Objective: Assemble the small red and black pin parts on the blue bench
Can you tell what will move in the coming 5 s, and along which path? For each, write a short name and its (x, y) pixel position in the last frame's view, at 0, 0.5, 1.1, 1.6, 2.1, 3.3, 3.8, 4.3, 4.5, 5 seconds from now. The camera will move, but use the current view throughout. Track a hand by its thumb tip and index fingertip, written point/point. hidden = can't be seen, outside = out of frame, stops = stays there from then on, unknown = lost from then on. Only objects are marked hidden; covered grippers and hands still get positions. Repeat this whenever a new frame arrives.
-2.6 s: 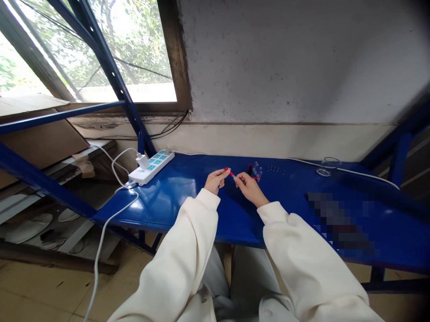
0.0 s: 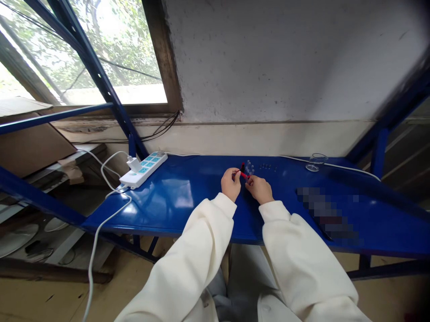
red pin plug: (245, 176) (243, 175) (241, 175) (203, 169) (198, 172) stops
red pin plug: hidden hidden hidden hidden hidden (243, 168) (243, 168) (239, 174) (221, 171) (223, 172)
clear plastic sleeve: hidden hidden hidden hidden hidden hidden (251, 175) (249, 173) (239, 169) (229, 176)
left hand: (238, 172)/(240, 171) (245, 175)/(244, 174) (244, 178)/(242, 182) (207, 173)/(205, 173) (200, 176)/(198, 178) (246, 181)/(247, 175) (246, 178)/(248, 178) (236, 178)/(240, 171) (225, 171)/(222, 167) (223, 170)/(219, 169)
right hand: (247, 184)/(249, 184) (245, 180)/(247, 181) (245, 180)/(246, 183) (241, 181)/(240, 178) (250, 175)/(249, 175) (251, 179)/(253, 178) (252, 180)/(253, 180) (250, 178)/(250, 179) (239, 177)/(241, 177) (231, 182)/(233, 182)

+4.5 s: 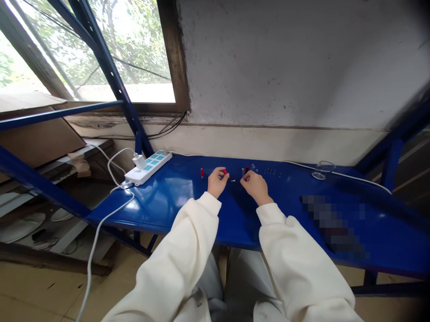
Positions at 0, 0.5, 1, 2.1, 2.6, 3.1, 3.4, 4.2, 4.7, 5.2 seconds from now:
red pin plug: (224, 173) (227, 174) (235, 180) (229, 174) (207, 171) stops
clear plastic sleeve: (243, 172) (232, 179) hidden hidden hidden hidden hidden hidden hidden hidden
left hand: (228, 173)/(226, 168) (227, 172)/(223, 170) (233, 178)/(235, 172) (225, 169)/(223, 170) (204, 166)/(208, 166) (206, 169)/(208, 169) (206, 170)/(207, 170) (221, 162)/(225, 157) (243, 180)/(249, 172) (236, 174)/(237, 173)
right hand: (243, 180)/(244, 180) (234, 185)/(236, 185) (236, 183)/(238, 184) (233, 181)/(233, 179) (233, 181)/(232, 181) (233, 182)/(232, 182) (233, 181)/(232, 182) (253, 172)/(252, 171) (255, 179)/(260, 174) (253, 179)/(256, 178)

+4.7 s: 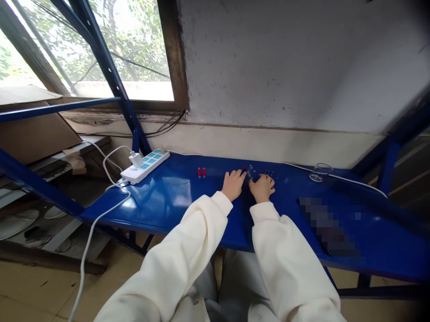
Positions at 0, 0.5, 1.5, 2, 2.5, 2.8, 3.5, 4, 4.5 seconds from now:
black pin plug: (243, 173) (236, 174) (228, 177) (233, 174) (237, 176) (235, 178) (235, 179) (235, 176) (213, 169)
clear plastic sleeve: hidden (250, 177) (238, 177) (238, 178) hidden hidden hidden hidden hidden
left hand: (241, 181)/(247, 173) (234, 175)/(234, 174) (228, 177)/(228, 175) (231, 180)/(232, 168) (232, 181)/(238, 172) (233, 179)/(234, 176) (234, 181)/(234, 177) (234, 177)/(236, 177) (214, 166)/(213, 165)
right hand: (252, 180)/(258, 175) (251, 180)/(254, 179) (241, 182)/(242, 185) (242, 183)/(243, 183) (240, 179)/(241, 180) (238, 179)/(237, 179) (236, 181)/(236, 182) (234, 181)/(235, 180) (236, 179)/(234, 177)

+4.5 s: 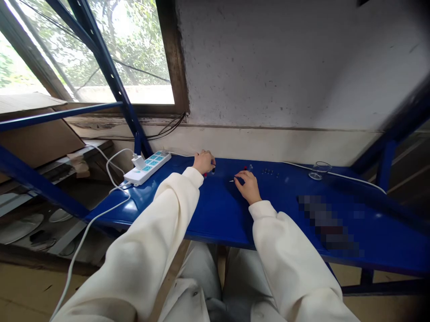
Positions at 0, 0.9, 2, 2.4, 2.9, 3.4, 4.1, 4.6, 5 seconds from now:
black pin plug: hidden hidden (243, 173) (239, 172) (227, 176) (228, 175) (228, 174) (233, 173) (234, 173)
left hand: (215, 167)/(214, 166) (210, 170)/(210, 169) (239, 178)/(247, 168) (237, 174)/(239, 174) (228, 176)/(226, 176) (229, 176)/(226, 176) (227, 176)/(225, 175) (229, 177)/(230, 171) (231, 175)/(231, 173)
right hand: (236, 178)/(235, 177) (237, 178)/(235, 177) (249, 182)/(247, 177) (245, 181)/(246, 176) (244, 179)/(246, 174) (243, 174)/(241, 173) (246, 171)/(244, 171) (246, 170)/(244, 171) (242, 172)/(239, 174)

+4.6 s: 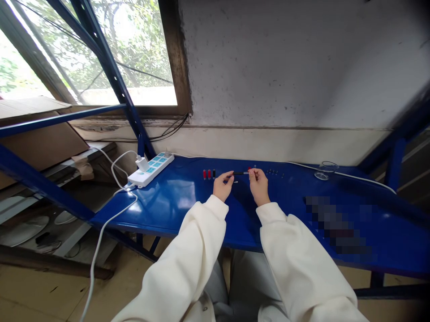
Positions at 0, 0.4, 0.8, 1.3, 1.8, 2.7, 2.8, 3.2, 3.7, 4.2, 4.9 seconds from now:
black pin plug: (237, 174) (239, 174) (241, 177) (243, 178) (239, 170) (219, 172) stops
red pin plug: (249, 170) (249, 170) (249, 170) (249, 170) (249, 170) (249, 170) (249, 170) (249, 170) (249, 170) (249, 169) (239, 177)
left hand: (234, 178)/(234, 172) (236, 176)/(236, 174) (239, 179)/(238, 176) (241, 180)/(242, 177) (235, 167)/(238, 166) (217, 170)/(219, 171) (216, 170)/(219, 170) (218, 170)/(220, 170) (231, 163)/(235, 159) (248, 176)/(252, 164) (238, 178)/(236, 179)
right hand: (251, 171)/(249, 172) (247, 173)/(243, 175) (248, 179)/(243, 173) (249, 179)/(245, 173) (250, 179)/(246, 169) (247, 179)/(241, 171) (247, 178)/(241, 171) (247, 178)/(242, 172) (257, 175)/(250, 174) (267, 175)/(260, 173) (249, 178)/(248, 174)

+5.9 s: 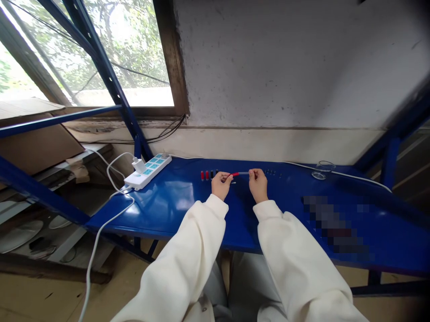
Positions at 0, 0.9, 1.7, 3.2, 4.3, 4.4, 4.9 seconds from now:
red pin plug: (234, 174) (243, 171) (240, 170) (222, 173) stops
left hand: (232, 176)/(230, 176) (241, 182)/(239, 168) (239, 168)/(239, 167) (218, 171)/(223, 172) (228, 181)/(229, 187) stops
right hand: (251, 170)/(250, 173) (250, 170)/(249, 173) (248, 173)/(244, 169) (247, 173)/(242, 171) (247, 175)/(243, 180) stops

